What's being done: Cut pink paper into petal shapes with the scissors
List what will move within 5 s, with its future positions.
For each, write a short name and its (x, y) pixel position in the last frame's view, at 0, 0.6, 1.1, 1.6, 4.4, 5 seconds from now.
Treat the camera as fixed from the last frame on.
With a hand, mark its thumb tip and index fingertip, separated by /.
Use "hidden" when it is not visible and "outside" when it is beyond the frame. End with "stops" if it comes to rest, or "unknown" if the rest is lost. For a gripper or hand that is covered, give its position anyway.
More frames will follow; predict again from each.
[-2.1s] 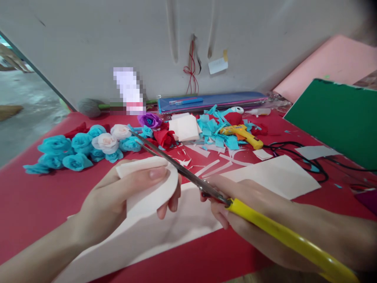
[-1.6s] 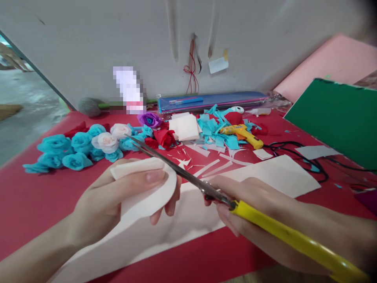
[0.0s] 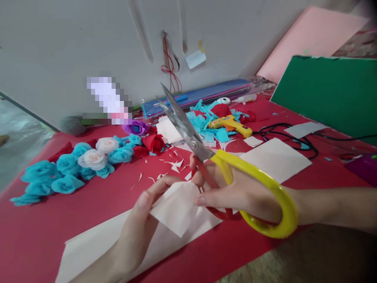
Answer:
scissors with yellow and red handles: (203, 153) (208, 156) (205, 145) (204, 161) hidden (203, 157)
small folded stack of pale pink paper: (176, 207) (176, 201) (134, 192) (133, 198) (140, 196) (149, 201)
left hand: (155, 185)/(184, 188) (184, 203)/(185, 191) (148, 178)/(147, 217) (154, 186)/(162, 196) (156, 186)/(151, 214) (165, 189)/(164, 225)
right hand: (196, 199)/(197, 190) (189, 208)/(197, 205) (219, 154)/(196, 142) (217, 156)/(198, 149) unknown

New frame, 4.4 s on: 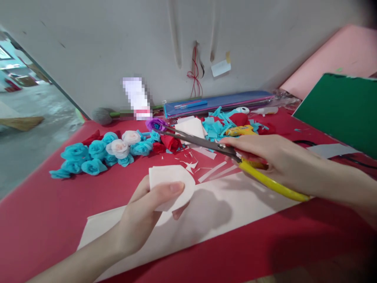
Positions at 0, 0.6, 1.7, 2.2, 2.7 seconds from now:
scissors with yellow and red handles: hidden (229, 161) (241, 161) (229, 167) (230, 177)
small folded stack of pale pink paper: (171, 186) (179, 192) (202, 184) (186, 173) (177, 162)
left hand: (184, 179)/(180, 204) (193, 184)/(191, 216) (207, 198)/(208, 179) (197, 183)/(192, 159) (187, 171)/(177, 143)

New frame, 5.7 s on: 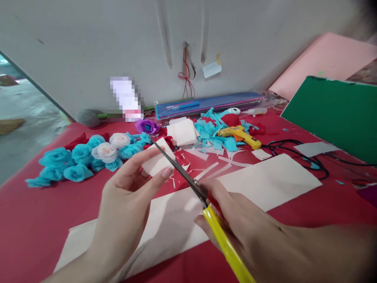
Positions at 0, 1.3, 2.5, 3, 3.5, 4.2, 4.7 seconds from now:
scissors with yellow and red handles: (200, 194) (204, 192) (209, 159) (215, 152) (215, 147) (217, 145) (213, 149)
small folded stack of pale pink paper: hidden (160, 159) (170, 169) (186, 180) (190, 184) (189, 182) (190, 191)
right hand: (200, 220)/(200, 205) (200, 212)/(199, 203) (200, 182)/(204, 192) (198, 193)/(205, 185) (206, 187)/(210, 189) (207, 184)/(205, 177) (207, 185)/(208, 186)

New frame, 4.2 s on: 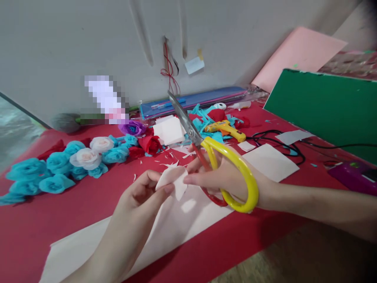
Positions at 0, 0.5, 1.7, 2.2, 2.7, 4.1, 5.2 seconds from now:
scissors with yellow and red handles: (197, 141) (194, 145) (177, 194) (177, 194) hidden (191, 201) (194, 203)
small folded stack of pale pink paper: (173, 181) (174, 189) (157, 191) (151, 189) (157, 179) (119, 174) (123, 177)
left hand: (175, 180)/(170, 189) (186, 193)/(189, 207) (168, 188)/(172, 223) (163, 188)/(168, 219) (165, 178)/(169, 201) (135, 170)/(155, 172) (139, 175)/(158, 177)
right hand: (190, 180)/(190, 173) (190, 182)/(193, 182) unknown

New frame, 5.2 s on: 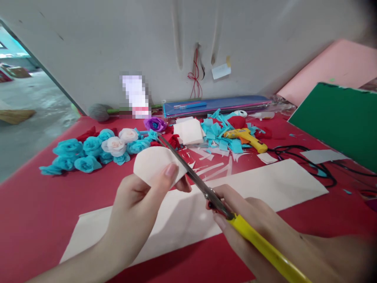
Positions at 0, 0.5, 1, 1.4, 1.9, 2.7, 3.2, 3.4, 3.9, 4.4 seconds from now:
scissors with yellow and red handles: (219, 204) (218, 197) (219, 172) (215, 186) (218, 189) stops
small folded stack of pale pink paper: (158, 167) (157, 166) (153, 160) (162, 160) (174, 176) (192, 193) (190, 194) (193, 199) (189, 204) (189, 204)
left hand: (172, 167)/(187, 172) (172, 167)/(180, 190) (168, 159)/(176, 179) (171, 159)/(172, 183) (186, 175)/(179, 209) (175, 166)/(199, 174) (199, 197)/(228, 204) (200, 203)/(226, 212) (201, 206)/(225, 224) (200, 206)/(215, 223)
right hand: (229, 238)/(209, 219) (217, 212)/(208, 214) (221, 195)/(215, 189) (231, 198)/(228, 197) (234, 206)/(225, 193) (207, 183)/(203, 188) (206, 190)/(204, 194) (200, 200)/(197, 191) (204, 197)/(202, 201) (205, 195)/(201, 198)

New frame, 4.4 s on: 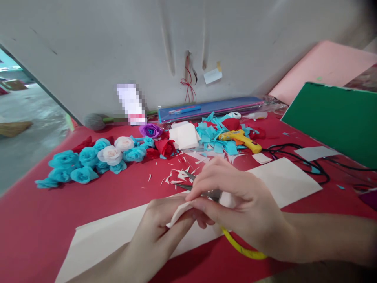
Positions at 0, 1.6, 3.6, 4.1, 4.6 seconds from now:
scissors with yellow and red handles: (213, 194) (214, 193) hidden (223, 208) hidden
small folded stack of pale pink paper: (181, 211) (176, 179) (119, 167) (130, 178) (156, 192)
left hand: (194, 212)/(208, 229) (184, 175)/(198, 189) (122, 173)/(124, 198) (143, 184)/(151, 205) (167, 197)/(180, 219)
right hand: (195, 201)/(192, 205) (237, 209)/(221, 193) unknown

